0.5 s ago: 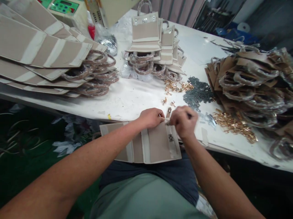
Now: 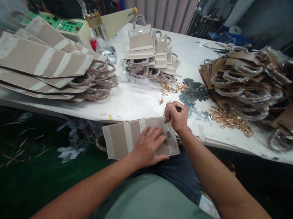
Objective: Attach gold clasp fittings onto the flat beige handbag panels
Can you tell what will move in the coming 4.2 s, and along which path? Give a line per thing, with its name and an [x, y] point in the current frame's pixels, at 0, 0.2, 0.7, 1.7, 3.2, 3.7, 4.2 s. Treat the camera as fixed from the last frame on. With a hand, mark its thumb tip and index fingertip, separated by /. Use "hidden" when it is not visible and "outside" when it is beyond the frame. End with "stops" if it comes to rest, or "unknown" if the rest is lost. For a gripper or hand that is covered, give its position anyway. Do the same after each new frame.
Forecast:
beige and tan handbag panel with handles: [140, 138] [140, 138] [141, 137] [140, 136] [138, 137] [137, 150] [133, 213]
dark-handled hand tool: [174, 113] [174, 112] [173, 111] [182, 125] [178, 124] [193, 137] [225, 168]
left hand: [169, 154]/[167, 134] [165, 159]/[169, 139] [163, 158]/[170, 138] [162, 158]/[170, 136] [159, 159]/[168, 139] unknown
right hand: [167, 103]/[171, 114] [166, 102]/[170, 113] [165, 103]/[168, 113] [194, 110]/[194, 120] [174, 117]/[177, 130] unknown

